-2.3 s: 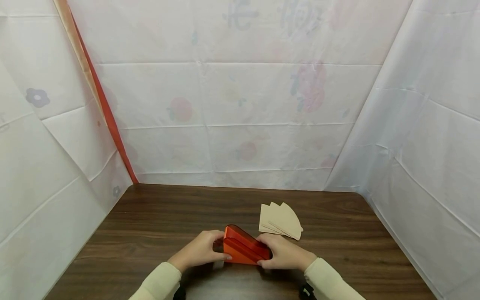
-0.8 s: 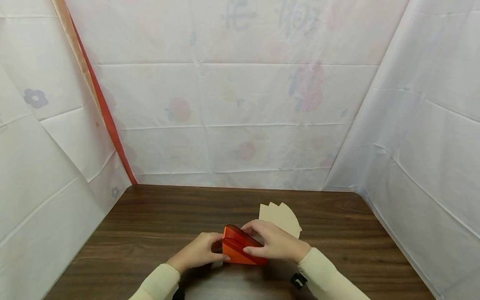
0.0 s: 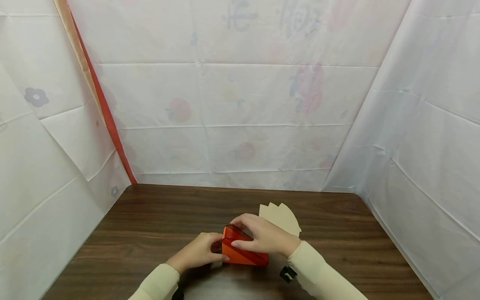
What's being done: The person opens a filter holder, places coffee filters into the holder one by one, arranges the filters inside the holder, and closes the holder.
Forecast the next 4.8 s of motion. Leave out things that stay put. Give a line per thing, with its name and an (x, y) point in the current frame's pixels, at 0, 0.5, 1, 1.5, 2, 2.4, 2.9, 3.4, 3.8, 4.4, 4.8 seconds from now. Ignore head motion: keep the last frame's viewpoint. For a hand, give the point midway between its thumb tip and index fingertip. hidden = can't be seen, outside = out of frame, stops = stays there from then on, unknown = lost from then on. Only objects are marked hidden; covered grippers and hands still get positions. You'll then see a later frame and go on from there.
right hand: (225, 236) (220, 235) (218, 235) (217, 235) (218, 235) (219, 235) (223, 233) (228, 232) (233, 231) (245, 229) (254, 230)

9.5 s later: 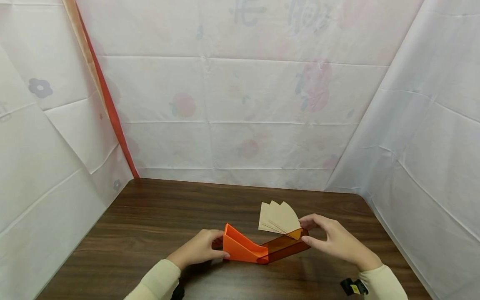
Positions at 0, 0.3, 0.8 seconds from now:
right hand: (295, 232) (295, 228) (298, 217)

